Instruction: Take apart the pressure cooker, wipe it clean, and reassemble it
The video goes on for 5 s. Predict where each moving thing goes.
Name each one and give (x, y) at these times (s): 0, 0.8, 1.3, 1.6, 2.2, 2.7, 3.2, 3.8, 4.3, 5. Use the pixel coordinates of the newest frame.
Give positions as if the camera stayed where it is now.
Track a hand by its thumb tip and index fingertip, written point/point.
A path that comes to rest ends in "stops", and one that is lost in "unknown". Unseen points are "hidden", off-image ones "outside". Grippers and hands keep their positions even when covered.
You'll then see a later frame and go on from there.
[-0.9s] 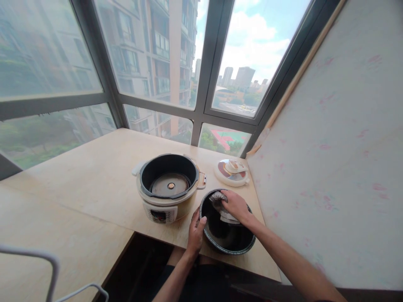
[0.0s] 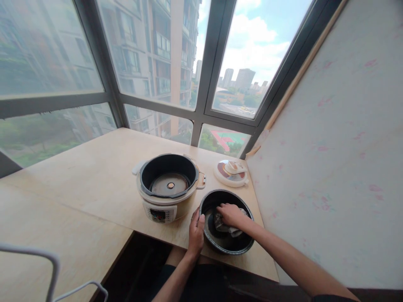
grey and beige cleaning cloth: (225, 225) (232, 236) (220, 227) (222, 237) (233, 222) (215, 225) (228, 207) (238, 247) (217, 234) (226, 218)
right hand: (223, 217)/(219, 214) (228, 233)/(222, 230) (213, 215)/(210, 211) (208, 235)/(202, 229) (228, 216)/(221, 217) (210, 210)/(201, 204) (225, 199)/(221, 197) (230, 234)/(221, 231) (212, 220)/(205, 214) (223, 210)/(219, 205)

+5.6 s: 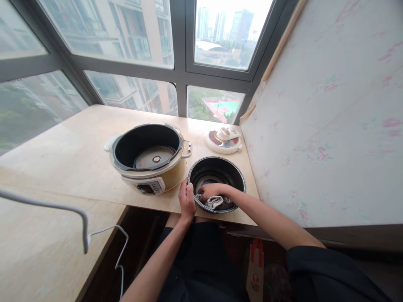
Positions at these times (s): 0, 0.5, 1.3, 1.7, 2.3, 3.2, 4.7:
grey and beige cleaning cloth: (213, 202) (207, 193) (209, 194) (235, 195) (258, 218) (240, 204) (245, 204)
gold inner pot with black lining: (217, 185) (216, 185) (215, 185) (210, 185) (214, 185) (216, 191) (216, 194)
left hand: (189, 183)/(192, 177) (189, 185)/(191, 178) (189, 186)/(191, 178) (190, 184)/(192, 177) (229, 215)/(224, 213) (213, 199)/(217, 204) (191, 181)/(198, 179)
right hand: (201, 201)/(201, 198) (201, 178)/(199, 176) (198, 186)/(197, 185) (241, 180)/(239, 180) (273, 211)/(275, 212) (241, 207)/(242, 195) (247, 197)/(252, 187)

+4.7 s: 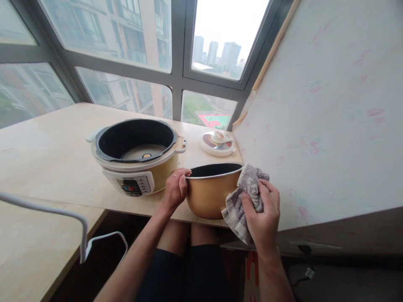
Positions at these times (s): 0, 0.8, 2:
left hand: (185, 176)/(193, 175) (197, 164)/(184, 185) (221, 164)/(206, 171)
right hand: (246, 192)/(251, 181) (250, 185)/(249, 167) (251, 188)/(251, 178)

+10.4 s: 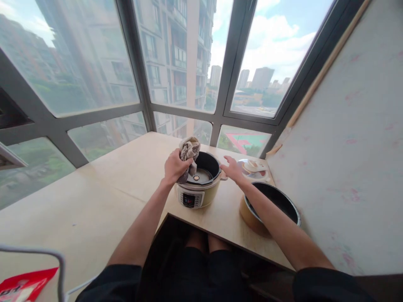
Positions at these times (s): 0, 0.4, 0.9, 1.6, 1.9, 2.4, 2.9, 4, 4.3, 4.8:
grey and beige cleaning cloth: (188, 155) (194, 164) (195, 167) (194, 165) (195, 168) (200, 183) (198, 170) (196, 178) (190, 161) (203, 166)
left hand: (191, 158)/(184, 155) (197, 167)/(188, 164) (196, 168)/(188, 166) (197, 168)/(196, 163) (206, 172)/(207, 167) (194, 185)/(205, 186) (194, 169)/(199, 165) (193, 179)/(200, 182) (189, 161)/(191, 163) (203, 161)/(201, 159)
right hand: (221, 166)/(222, 157) (220, 169)/(220, 169) (214, 167)/(217, 161) (217, 166)/(218, 159) (217, 166)/(218, 159) (217, 165)/(218, 158) (217, 165)/(218, 158) (216, 163)/(216, 160) stops

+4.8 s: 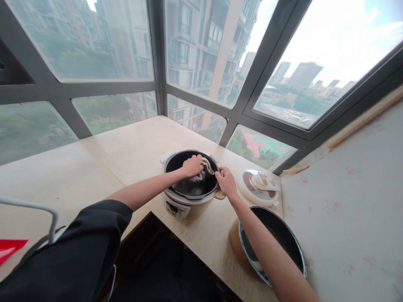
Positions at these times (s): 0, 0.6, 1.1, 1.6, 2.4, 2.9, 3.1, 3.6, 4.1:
grey and beige cleaning cloth: (201, 170) (206, 185) (186, 171) (205, 166) (186, 186) (190, 174) (193, 175) (182, 146) (164, 152)
left hand: (202, 165)/(201, 161) (202, 188)/(206, 185) (185, 167)/(191, 170) (204, 160)/(207, 156) (181, 181)/(191, 186) (190, 169)/(195, 174) (192, 173)/(201, 176) (178, 142)/(186, 135) (156, 150)/(159, 143)

